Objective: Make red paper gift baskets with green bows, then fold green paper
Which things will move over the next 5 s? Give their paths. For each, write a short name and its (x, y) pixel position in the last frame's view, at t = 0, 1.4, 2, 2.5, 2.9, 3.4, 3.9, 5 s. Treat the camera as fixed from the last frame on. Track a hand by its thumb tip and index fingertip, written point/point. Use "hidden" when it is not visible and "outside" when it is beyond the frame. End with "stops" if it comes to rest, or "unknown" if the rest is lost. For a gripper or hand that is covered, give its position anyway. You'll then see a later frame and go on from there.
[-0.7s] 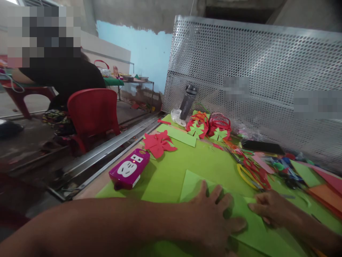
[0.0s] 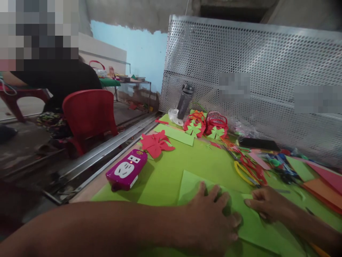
folded green paper sheet: (227, 209) (226, 210) (219, 203) (214, 200) (220, 202) (226, 206) (221, 203) (224, 207)
left hand: (238, 241)/(241, 219) outside/(242, 219) outside/(240, 213) (237, 235)/(230, 203) outside/(240, 231) outside/(228, 233) outside/(231, 233) (189, 250)/(207, 220)
right hand: (241, 201)/(258, 210) (240, 199)/(257, 209) (244, 184)/(238, 177) outside/(243, 222) outside/(251, 230) (260, 232)/(252, 231) (242, 242)/(259, 248) outside/(231, 226)

